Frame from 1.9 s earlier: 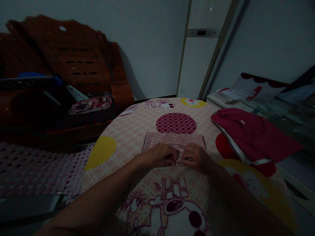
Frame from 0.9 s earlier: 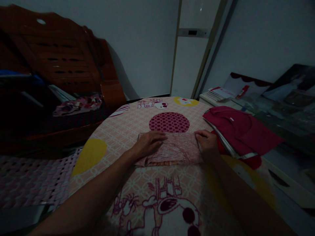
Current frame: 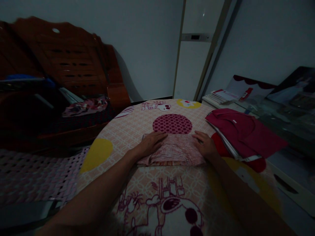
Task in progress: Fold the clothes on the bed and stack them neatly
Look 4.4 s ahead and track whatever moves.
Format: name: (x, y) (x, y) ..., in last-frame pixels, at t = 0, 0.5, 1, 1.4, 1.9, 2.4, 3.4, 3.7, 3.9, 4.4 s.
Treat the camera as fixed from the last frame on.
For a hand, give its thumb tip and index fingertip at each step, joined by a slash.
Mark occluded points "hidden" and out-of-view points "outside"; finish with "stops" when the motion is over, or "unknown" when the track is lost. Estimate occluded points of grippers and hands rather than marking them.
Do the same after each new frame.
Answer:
left hand: (162, 143)/(167, 136) (167, 148)/(171, 137) (162, 142)/(165, 132) (159, 141)/(162, 131) (159, 139)/(161, 130) (164, 145)/(165, 142) (165, 145)/(166, 144) (164, 143)/(165, 143) (164, 143)/(166, 143) (163, 144)/(167, 141)
right hand: (193, 141)/(190, 136) (180, 148)/(175, 138) (179, 148)/(175, 139) (180, 148)/(175, 139) (180, 148)/(176, 139) (180, 148)/(176, 138) (180, 147)/(177, 137) (192, 139)/(188, 134) (217, 130)/(214, 125) (243, 132)/(244, 127)

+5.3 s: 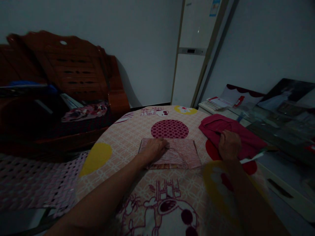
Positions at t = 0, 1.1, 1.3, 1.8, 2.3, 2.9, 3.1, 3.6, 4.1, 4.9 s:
light pink heathered garment: (169, 153) (169, 153) (169, 153) (169, 153) (170, 153) (141, 139) (157, 116) (151, 126) (164, 162) (164, 162)
magenta shirt: (232, 134) (231, 135) (231, 134) (232, 134) (231, 134) (189, 147) (189, 146) (192, 146) (194, 151) (162, 145)
left hand: (165, 147)/(165, 147) (160, 146)/(163, 146) (161, 145)/(163, 145) (161, 145)/(163, 144) (159, 140)/(159, 141) (143, 104)/(143, 105) (146, 91)/(147, 92) (139, 76)/(140, 79) (178, 142)/(179, 144) (156, 145)/(159, 140)
right hand: (222, 135)/(220, 131) (223, 135)/(219, 132) (222, 135)/(220, 132) (222, 135)/(220, 132) (219, 133)/(216, 131) (197, 136)/(195, 136) (197, 137)/(196, 136) (204, 134)/(201, 133) (197, 140)/(193, 138) (192, 141)/(189, 139)

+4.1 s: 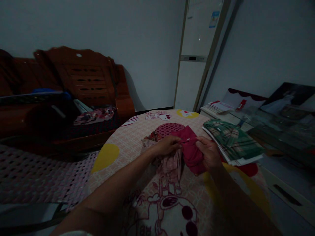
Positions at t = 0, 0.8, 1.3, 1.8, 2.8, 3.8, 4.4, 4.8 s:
light pink heathered garment: (166, 162) (166, 162) (130, 146) (108, 144) (117, 149) stops
magenta shirt: (191, 149) (164, 143) (160, 138) (130, 128) (126, 130) stops
green plaid garment: (232, 139) (232, 139) (232, 139) (229, 137) (178, 133) (140, 130) (157, 137) (157, 137)
white shirt with small graphic: hidden hidden hidden hidden (234, 140) (229, 136) (210, 157) (156, 108)
left hand: (179, 143)/(181, 145) (159, 145)/(162, 141) (154, 136)/(159, 133) (132, 130)/(134, 127) (150, 113)/(154, 110) (145, 121)/(148, 118) (192, 154)/(197, 144) (131, 89)/(130, 83)
right hand: (196, 141)/(192, 140) (192, 142)/(190, 140) (199, 140)/(196, 139) (236, 141)/(236, 140) (197, 140)/(196, 141) (229, 136)/(226, 136) (211, 148)/(209, 149) (203, 139)/(200, 141)

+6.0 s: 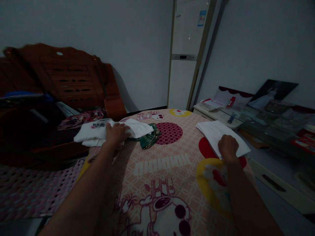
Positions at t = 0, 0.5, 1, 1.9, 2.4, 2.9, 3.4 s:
plain white shirt: (222, 137) (218, 135) (192, 160) (113, 125) (114, 126) (112, 139) (112, 139)
white shirt with black lettering: hidden hidden (221, 139) (221, 139) (220, 139) (216, 136) (183, 157)
left hand: (129, 133)/(130, 129) (144, 128)/(146, 124) (181, 160)/(189, 144) (110, 134)/(115, 127) (107, 140)/(113, 129) (156, 136)/(160, 131) (173, 150)/(180, 148)
right hand: (223, 141)/(222, 140) (221, 133)/(221, 133) (203, 164)/(200, 164) (207, 132)/(206, 135) (220, 142)/(220, 142) (223, 134)/(222, 133) (189, 145)/(188, 148)

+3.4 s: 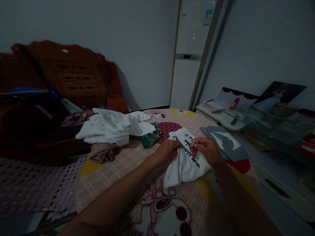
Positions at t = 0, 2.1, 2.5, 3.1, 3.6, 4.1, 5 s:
white shirt with black lettering: (186, 157) hidden (112, 121) stops
grey top with white collar: (226, 143) (226, 143) (226, 143) (225, 142) (224, 142) (224, 142) (218, 139)
right hand: (192, 146)/(191, 148) (197, 137)/(196, 139) (197, 141)/(197, 142) (216, 143)/(216, 141) (218, 142)/(220, 142) (219, 142)/(218, 143) (212, 138)/(210, 136)

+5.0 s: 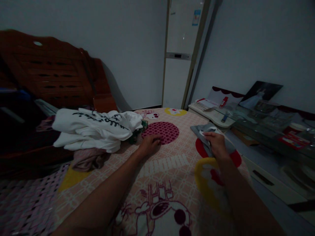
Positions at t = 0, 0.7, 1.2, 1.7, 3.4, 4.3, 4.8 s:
grey top with white collar: (212, 137) (189, 145) (165, 138) (169, 135) (161, 137) (177, 140) (177, 143)
left hand: (158, 141)/(163, 139) (167, 138)/(166, 138) (146, 115)/(148, 116) (141, 116)/(143, 119) (129, 109)/(128, 112) (171, 161)/(177, 154) (169, 152)/(173, 153)
right hand: (205, 136)/(204, 134) (215, 129)/(216, 125) (175, 155)/(172, 142) (202, 133)/(203, 131) (220, 137)/(220, 134) (213, 139)/(212, 135) (212, 138)/(212, 136)

